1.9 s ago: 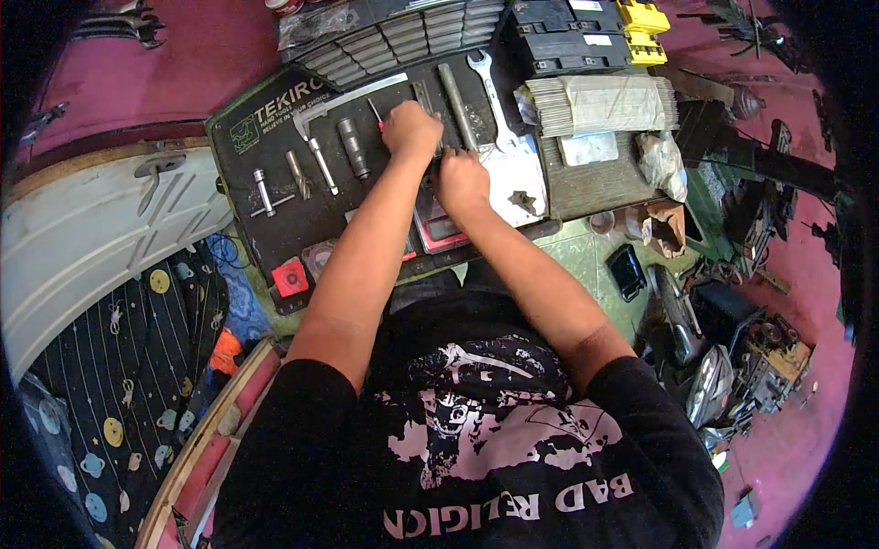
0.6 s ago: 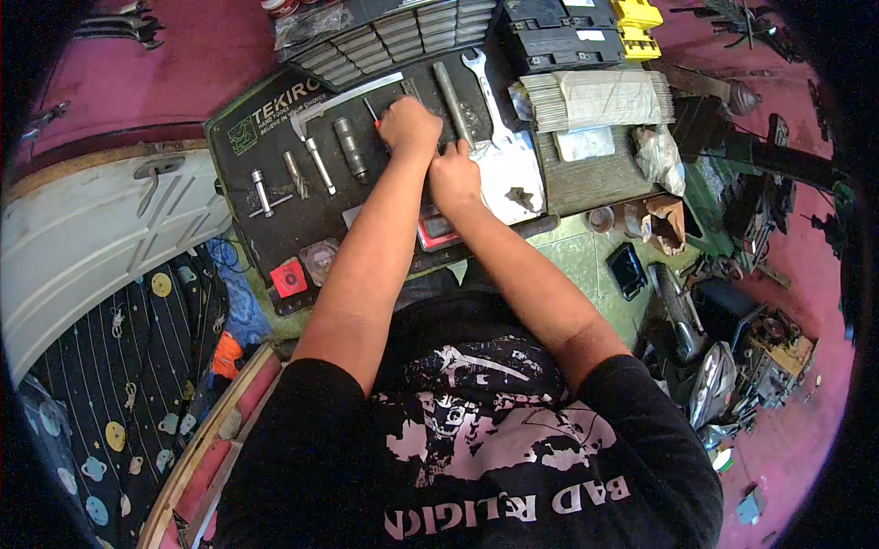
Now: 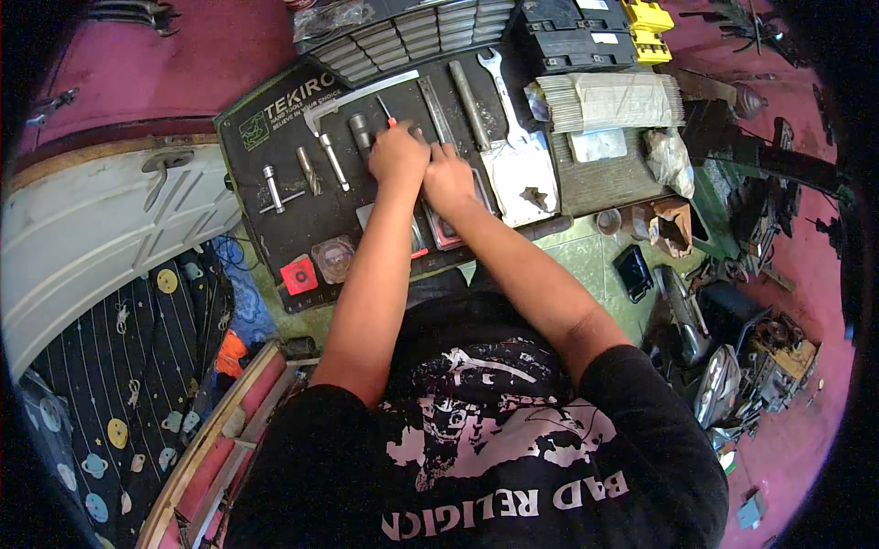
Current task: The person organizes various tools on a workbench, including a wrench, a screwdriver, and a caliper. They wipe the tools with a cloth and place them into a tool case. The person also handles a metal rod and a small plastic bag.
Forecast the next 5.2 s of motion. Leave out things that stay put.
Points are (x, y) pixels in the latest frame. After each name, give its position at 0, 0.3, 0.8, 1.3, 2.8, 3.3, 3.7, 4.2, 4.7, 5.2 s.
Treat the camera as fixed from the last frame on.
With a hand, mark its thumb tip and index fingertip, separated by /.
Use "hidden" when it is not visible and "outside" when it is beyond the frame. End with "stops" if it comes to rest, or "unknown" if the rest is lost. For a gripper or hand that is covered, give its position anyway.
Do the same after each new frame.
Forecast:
silver vernier caliper: (354, 93) (354, 93) (354, 93) (361, 95) (424, 239) (427, 220) (401, 218) (375, 206) (348, 207) (334, 219)
small dark cloth: (536, 198) (536, 198) (536, 198) (536, 198) hidden hidden (534, 190) (457, 164) (410, 152) hidden
left hand: (419, 131)/(407, 121) (424, 137)/(410, 130) (339, 119)/(325, 126) (331, 119)/(309, 123) (369, 252)/(375, 247) (383, 251)/(390, 251) (362, 245)/(368, 247) (328, 245)/(337, 244) (299, 274)/(306, 267) (284, 295)/(288, 280)
right hand: (428, 172)/(428, 159) (425, 172)/(423, 162) (459, 186)/(453, 162) (458, 177)/(457, 158) (492, 222)/(490, 202) (501, 197)/(497, 179) (537, 198)/(535, 183) (496, 158)/(477, 130) (437, 164)/(399, 133) (419, 196)/(371, 170)

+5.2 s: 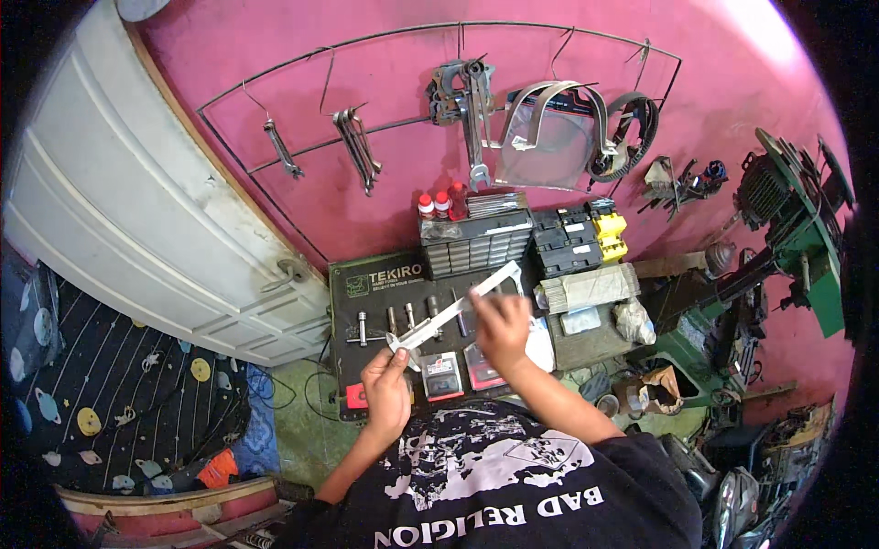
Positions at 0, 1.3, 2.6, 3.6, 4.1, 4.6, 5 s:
silver vernier caliper: (448, 313) (480, 316) (464, 308) (455, 337) (476, 332) (498, 331) (507, 342)
small dark cloth: hidden (540, 266) (454, 325) (446, 354) (483, 330) (515, 309) (537, 293)
left hand: (401, 352)/(407, 345) (434, 358)/(440, 348) (418, 360)/(422, 351) (411, 371)/(415, 373) (447, 372)/(444, 366) (478, 365)/(474, 364) (491, 373)/(488, 367)
right hand: (482, 315)/(472, 291) (539, 290)/(537, 266) (454, 329)/(456, 310) (446, 354)/(434, 343) (471, 341)/(461, 343) (502, 331)/(485, 330) (540, 296)/(526, 297)

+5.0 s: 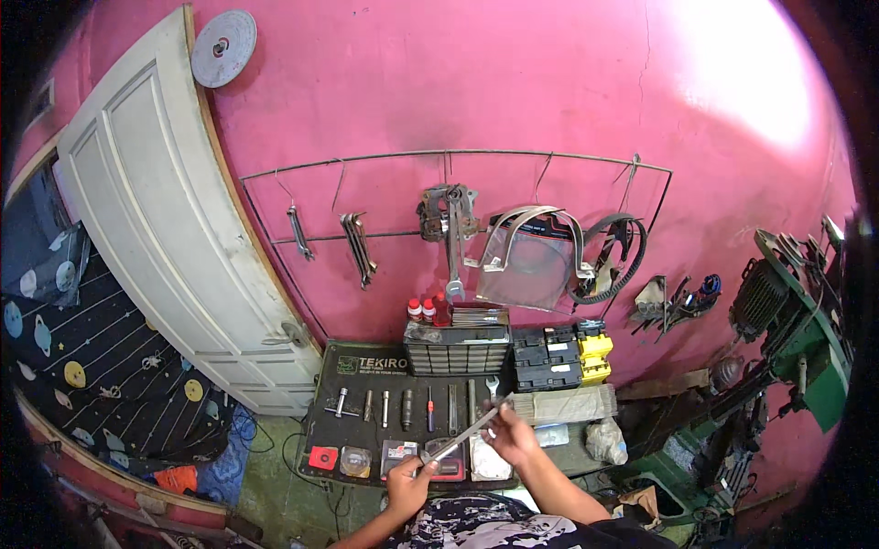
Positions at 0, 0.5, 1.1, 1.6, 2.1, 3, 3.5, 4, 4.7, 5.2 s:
silver vernier caliper: (457, 441) (443, 442) (404, 431) (382, 428) (388, 436) (400, 445) (422, 445) (436, 443) (448, 438) (441, 436)
small dark cloth: (500, 404) hidden hidden hidden hidden hidden (477, 418) (490, 406) (466, 426) (486, 392)
left hand: (434, 464)/(434, 459) (428, 464)/(425, 463) (384, 463)/(382, 464) (355, 459)/(356, 460) (350, 457)/(354, 458) (359, 464)/(364, 461) (388, 469)/(391, 462) (409, 468)/(411, 461) (419, 469)/(422, 462) (410, 467)/(414, 459)
right hand: (500, 406)/(488, 405) (483, 410)/(472, 410) (409, 429)/(401, 433) (386, 428)/(380, 429) (408, 428)/(400, 426) (420, 437)/(412, 433) (468, 419)/(460, 418) (482, 409)/(473, 409) (470, 421)/(459, 420) (484, 395)/(472, 396)

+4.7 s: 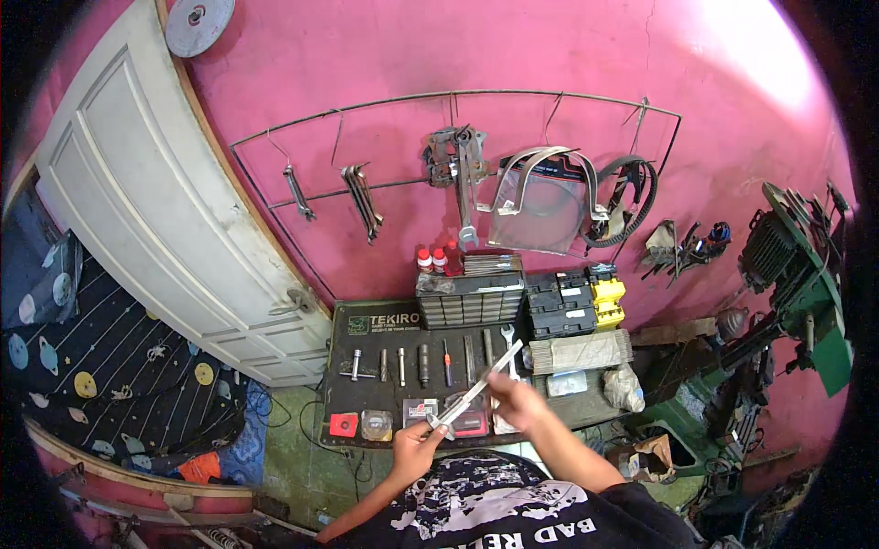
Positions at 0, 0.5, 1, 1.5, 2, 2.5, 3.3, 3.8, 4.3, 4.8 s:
silver vernier caliper: (472, 393) (466, 392) (459, 391) (424, 396) (432, 380) (439, 390) (428, 386) stops
small dark cloth: (489, 379) (508, 342) (514, 348) (427, 401) (434, 382) (457, 368) (434, 358) (422, 395) (418, 371) (449, 359)
left hand: (446, 428)/(448, 420) (437, 427)/(441, 418) (422, 422)/(427, 415) (408, 400)/(403, 397) (396, 390)/(401, 383) (430, 419)/(428, 419) (424, 412)/(422, 415) (422, 415)/(420, 414) (428, 416)/(425, 414) (418, 411)/(421, 412)
right hand: (493, 373)/(481, 373) (507, 345)/(493, 347) (522, 345)/(511, 345) (435, 407)/(433, 399) (430, 387)/(432, 392) (452, 367)/(446, 369) (444, 372)/(431, 359) (439, 401)/(424, 390) (433, 373)/(422, 363) (464, 361)/(457, 355)

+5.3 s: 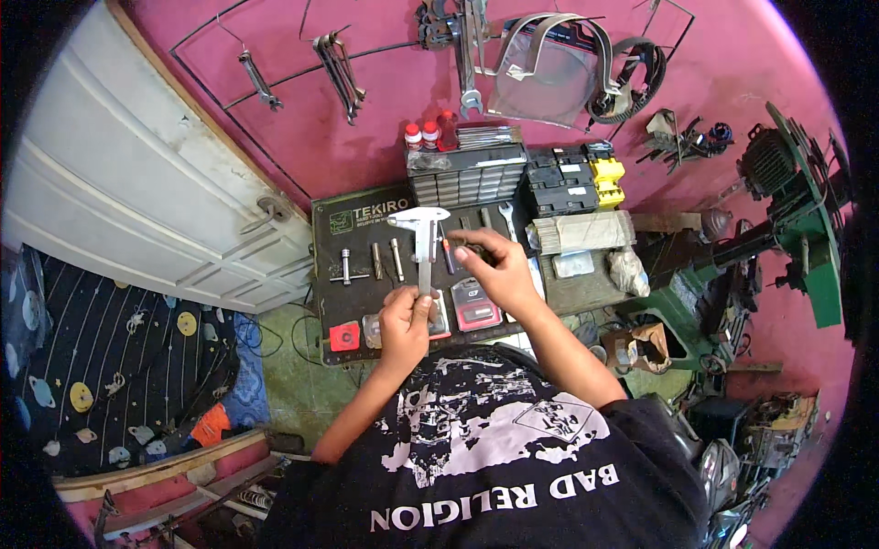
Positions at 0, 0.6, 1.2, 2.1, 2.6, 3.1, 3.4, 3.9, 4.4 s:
silver vernier caliper: (424, 268) (434, 262) (438, 269) (447, 272) (446, 271) (446, 273) (437, 268) (437, 274) (439, 282)
small dark cloth: (471, 253) (462, 231) (462, 237) (463, 239) (463, 239) (467, 257) (473, 252) (472, 206) hidden
left hand: (428, 298)/(433, 301) (438, 288)/(441, 294) (443, 293)/(446, 301) (453, 298)/(454, 303) (452, 297)/(453, 300) (450, 298)/(453, 300) (444, 296)/(448, 299) (444, 301)/(445, 305) (440, 304)/(439, 304)
right hand: (463, 252)/(454, 241) (461, 222)/(458, 237) (469, 229)/(457, 238) (462, 231)/(456, 245) (462, 230)/(457, 248) (459, 227)/(457, 250) (468, 233)/(452, 234) (484, 216)/(468, 203) (447, 243)/(425, 227)

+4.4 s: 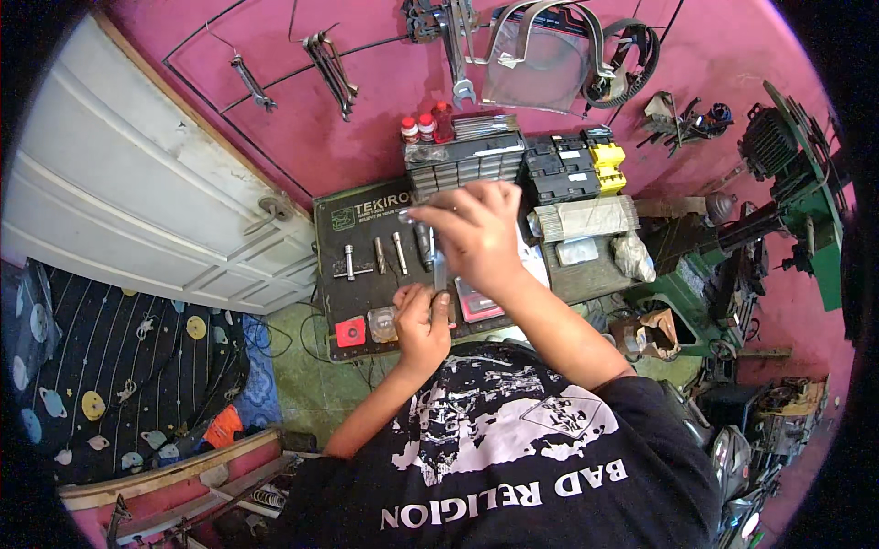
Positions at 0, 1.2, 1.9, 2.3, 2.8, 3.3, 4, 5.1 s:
silver vernier caliper: (439, 272) (433, 266) (424, 268) (428, 267) (450, 262) (469, 269) (487, 266) (497, 277)
small dark cloth: hidden (443, 223) (428, 243) (451, 246) (473, 229) (482, 246) (503, 230) hidden
left hand: (442, 295)/(441, 294) (439, 292)/(442, 301) (431, 293)/(435, 298) (433, 288)/(444, 291) (454, 283)/(465, 288) (471, 286)/(473, 294) (494, 291)/(498, 295) (503, 299)/(502, 305)
right hand: (445, 233)/(422, 217) (444, 224)/(444, 228) (444, 265)/(429, 257) (464, 266)/(447, 261) (470, 236)/(460, 217) (467, 245)/(472, 255) (498, 229)/(486, 227) (492, 252)/(493, 264)

